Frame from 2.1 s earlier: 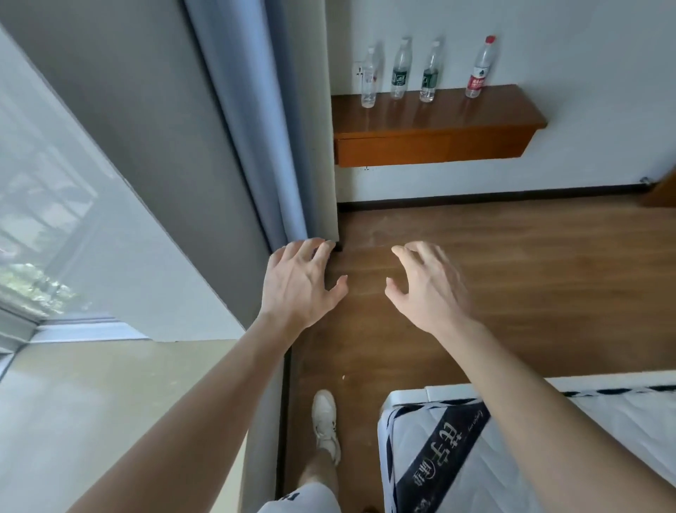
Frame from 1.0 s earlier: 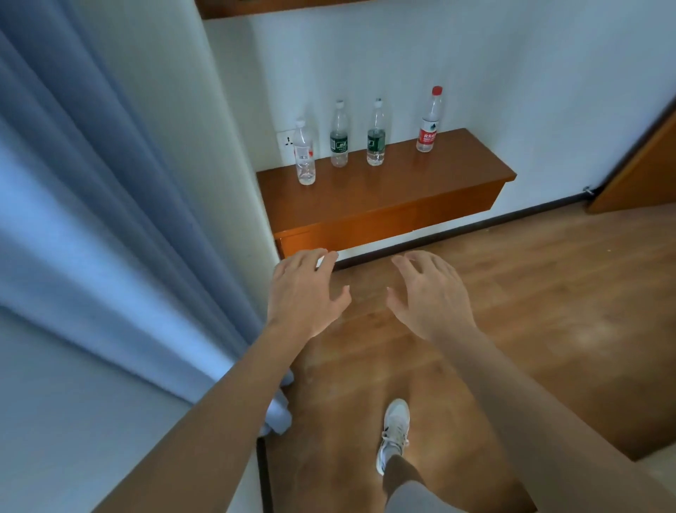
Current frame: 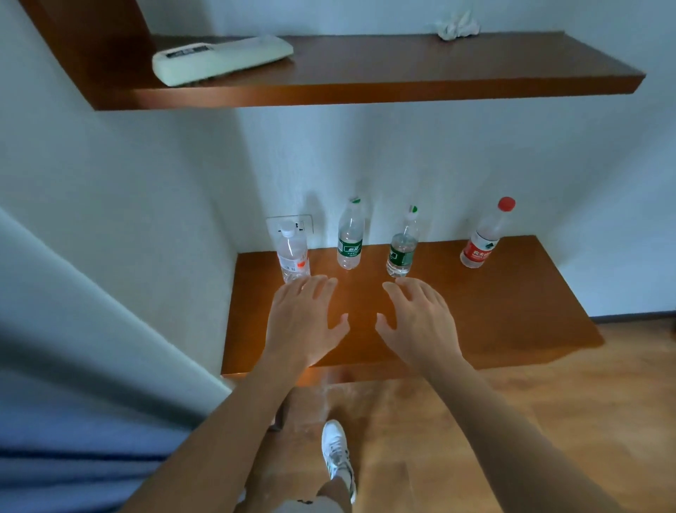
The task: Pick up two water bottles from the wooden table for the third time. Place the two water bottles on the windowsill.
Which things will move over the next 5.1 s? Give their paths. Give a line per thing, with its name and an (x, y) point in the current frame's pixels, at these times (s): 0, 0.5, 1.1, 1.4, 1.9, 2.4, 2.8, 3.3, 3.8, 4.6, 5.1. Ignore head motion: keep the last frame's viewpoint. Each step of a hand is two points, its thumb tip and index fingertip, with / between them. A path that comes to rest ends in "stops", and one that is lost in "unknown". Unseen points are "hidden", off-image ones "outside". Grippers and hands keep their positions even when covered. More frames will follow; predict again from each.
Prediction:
clear bottle with white cap and red-white label: (293, 254) (293, 254) (293, 254) (291, 252) (290, 229) (269, 220) (243, 239) (182, 361) outside hidden hidden
green-label water bottle: (351, 235) (351, 235) (351, 235) (349, 228) (344, 219) (333, 220) (297, 222) (234, 305) outside hidden hidden
left hand: (350, 313)/(335, 278) (309, 301)/(293, 285) (312, 264)/(276, 242) (310, 263)/(291, 249) (309, 230)/(289, 217) (289, 214)/(269, 207) (266, 228)/(247, 228) (211, 331)/(182, 343) outside unknown
right hand: (375, 315)/(385, 283) (360, 277)/(368, 257) (343, 250)/(371, 224) (332, 237)/(355, 218) (324, 223)/(343, 206) (311, 224)/(328, 207) (274, 229)/(286, 213) (217, 333)/(211, 305) outside unknown

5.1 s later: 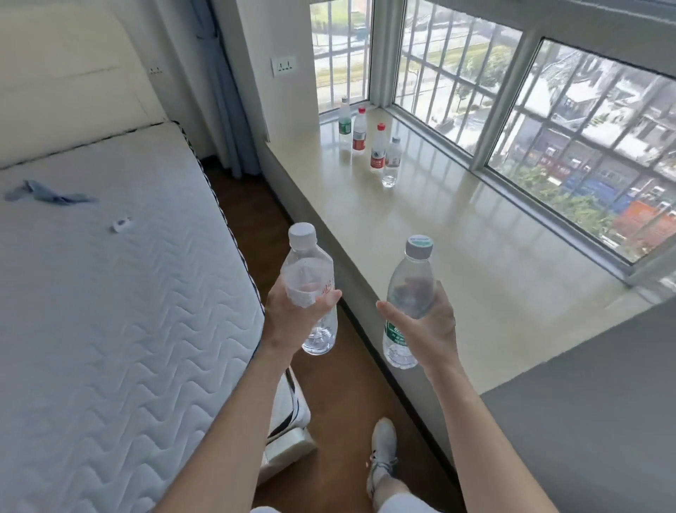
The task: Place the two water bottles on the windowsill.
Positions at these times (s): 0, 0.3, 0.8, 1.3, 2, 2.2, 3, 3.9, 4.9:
clear bottle with white cap and red-white label: (309, 288) (313, 216) (265, 168) (212, 110) (208, 69) (225, 56) (301, 45) (327, 119) (325, 137)
green-label water bottle: (409, 301) (384, 214) (327, 166) (253, 95) (245, 64) (257, 48) (315, 37) (340, 120) (337, 135)
left hand: (337, 294)/(309, 268) (341, 217)/(313, 201) (289, 164)/(265, 151) (232, 111)/(213, 97) (222, 73)/(210, 58) (238, 59)/(228, 52) (306, 56)/(308, 51) (328, 125)/(331, 121) (320, 141)/(328, 136)
right hand: (378, 305)/(404, 290) (359, 224)/(379, 212) (310, 177)/(324, 166) (238, 101)/(251, 98) (233, 69)/(246, 68) (247, 56)/(258, 52) (311, 52)/(328, 53) (333, 129)/(347, 132) (328, 145)/(340, 146)

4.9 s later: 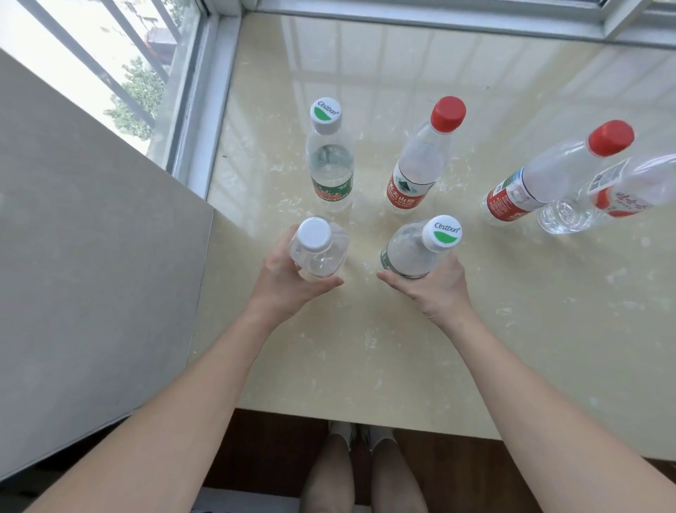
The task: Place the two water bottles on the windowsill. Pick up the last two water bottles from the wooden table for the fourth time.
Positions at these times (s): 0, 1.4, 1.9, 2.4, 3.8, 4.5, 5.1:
green-label water bottle: (418, 249) (567, 343) (567, 343) (567, 343) hidden hidden hidden

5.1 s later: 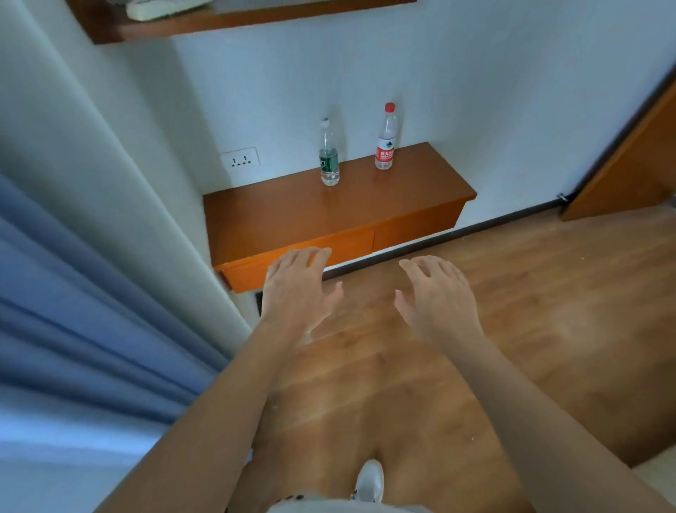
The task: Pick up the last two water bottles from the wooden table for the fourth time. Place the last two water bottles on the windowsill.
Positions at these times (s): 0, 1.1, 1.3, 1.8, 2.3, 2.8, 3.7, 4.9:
green-label water bottle: (328, 153) (328, 153) (328, 153) (328, 153) (324, 153) (336, 123) (295, 136) outside
red-cap water bottle: (387, 137) (387, 137) (387, 137) (387, 137) (384, 136) (383, 109) (330, 114) (289, 483)
left hand: (341, 280)/(328, 251) (367, 152)/(356, 139) (362, 161)/(349, 154) (347, 155)/(314, 150) (343, 145)/(321, 146) (351, 118)/(336, 110) (312, 117)/(286, 123) outside
right hand: (390, 293)/(400, 261) (391, 150)/(397, 138) (391, 151)/(396, 141) (389, 145)/(400, 135) (376, 145)/(381, 136) (371, 115)/(381, 103) (323, 125)/(321, 107) (332, 499)/(267, 509)

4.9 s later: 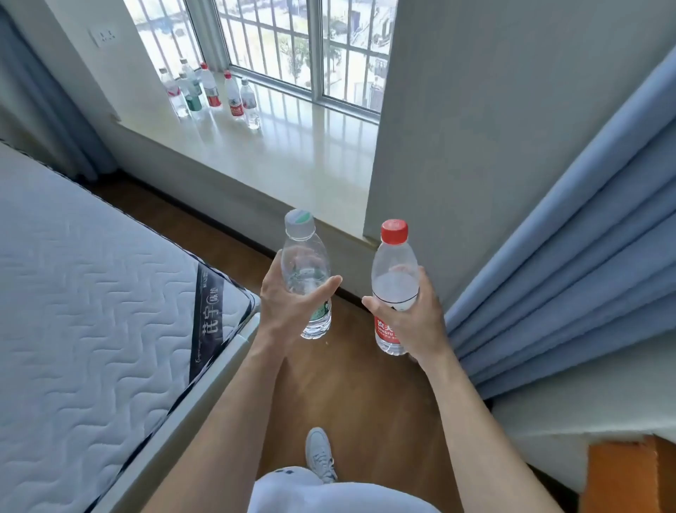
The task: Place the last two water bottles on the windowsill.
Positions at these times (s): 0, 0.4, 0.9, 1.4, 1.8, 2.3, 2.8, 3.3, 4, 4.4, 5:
green-label water bottle: (307, 275) (248, 193) (225, 133) (194, 88) (145, 85) (60, 57) (50, 39) (79, 5) (178, 50) (210, 87) (214, 100)
red-cap water bottle: (394, 288) (323, 202) (283, 134) (241, 87) (190, 83) (108, 55) (95, 41) (114, 13) (203, 59) (229, 95) (236, 113)
left hand: (342, 279)/(315, 256) (278, 194)/(253, 175) (248, 131)/(224, 120) (215, 84)/(192, 81) (165, 85)/(143, 74) (84, 60)/(56, 45) (71, 43)/(46, 28) (91, 2)/(81, 2) (180, 53)/(185, 49) (211, 92)/(214, 88) (215, 106)/(217, 99)
right hand: (365, 301)/(393, 274) (299, 214)/(324, 196) (266, 146)/(283, 133) (230, 101)/(239, 88) (181, 95)/(189, 88) (97, 66)/(105, 57) (85, 51)/(92, 40) (104, 19)/(117, 17) (190, 63)/(205, 62) (215, 96)/(232, 98) (222, 112)/(240, 115)

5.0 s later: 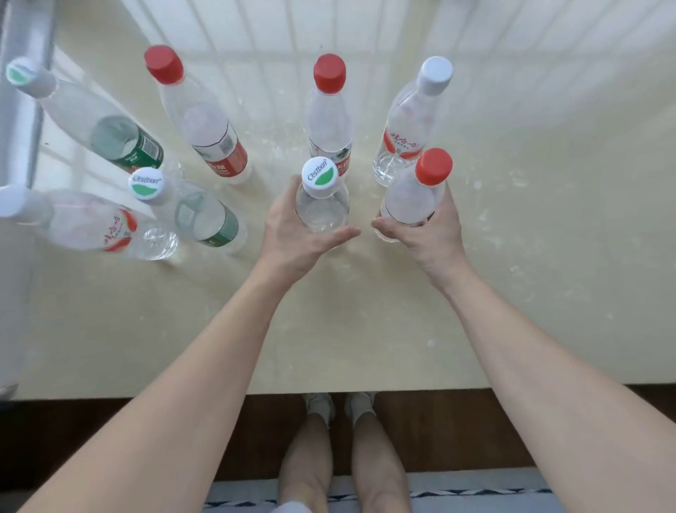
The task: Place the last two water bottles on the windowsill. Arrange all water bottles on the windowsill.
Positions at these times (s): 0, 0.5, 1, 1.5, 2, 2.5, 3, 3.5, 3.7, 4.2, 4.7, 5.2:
clear bottle with white cap and red-white label: (90, 224) (90, 224) (90, 224) (90, 224) (90, 224) (90, 224) (90, 224) (90, 224) (90, 224) (98, 221) (108, 221) (110, 224)
green-label water bottle: (190, 209) (190, 209) (190, 209) (190, 209) (190, 209) (190, 209) (190, 209) (190, 209) (190, 209) (188, 208) (192, 214) (200, 223)
left hand: (363, 229)/(328, 188) (362, 230)/(318, 174) (344, 201)/(328, 176) (339, 209)/(327, 175) (352, 210)/(338, 174) (357, 207)/(343, 178) (323, 227)/(302, 141) (33, 347)/(7, 295) (47, 280)/outside (72, 226)/(53, 184) (88, 240)/(67, 189) (78, 243)/(76, 192)
right hand: (372, 220)/(408, 187) (386, 233)/(438, 172) (397, 214)/(416, 159) (391, 216)/(409, 175) (389, 215)/(411, 172) (393, 219)/(410, 183) (414, 220)/(438, 134) (220, 281)/(227, 220) (193, 250)/(207, 177) (158, 230)/(170, 177) (157, 236)/(182, 190) (162, 251)/(183, 198)

